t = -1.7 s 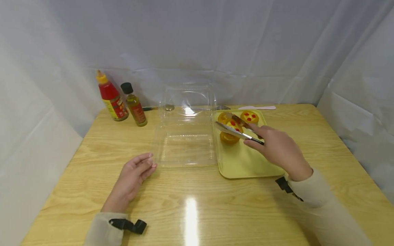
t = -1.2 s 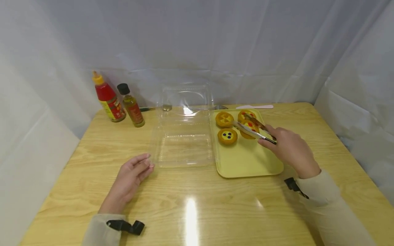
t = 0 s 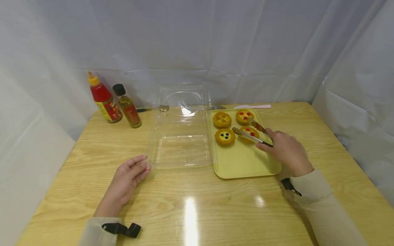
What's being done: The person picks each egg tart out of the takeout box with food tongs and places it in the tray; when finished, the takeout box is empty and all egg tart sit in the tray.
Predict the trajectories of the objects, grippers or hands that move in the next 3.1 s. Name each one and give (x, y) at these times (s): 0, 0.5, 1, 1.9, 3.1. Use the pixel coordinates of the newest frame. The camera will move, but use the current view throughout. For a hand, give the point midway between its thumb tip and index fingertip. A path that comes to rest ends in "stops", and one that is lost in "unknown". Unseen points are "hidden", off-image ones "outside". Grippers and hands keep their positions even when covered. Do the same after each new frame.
metal food tongs with black grips: (260, 137) (263, 135) (269, 131) (291, 135) (291, 143)
right hand: (253, 137) (256, 134) (261, 127) (282, 130) (281, 141)

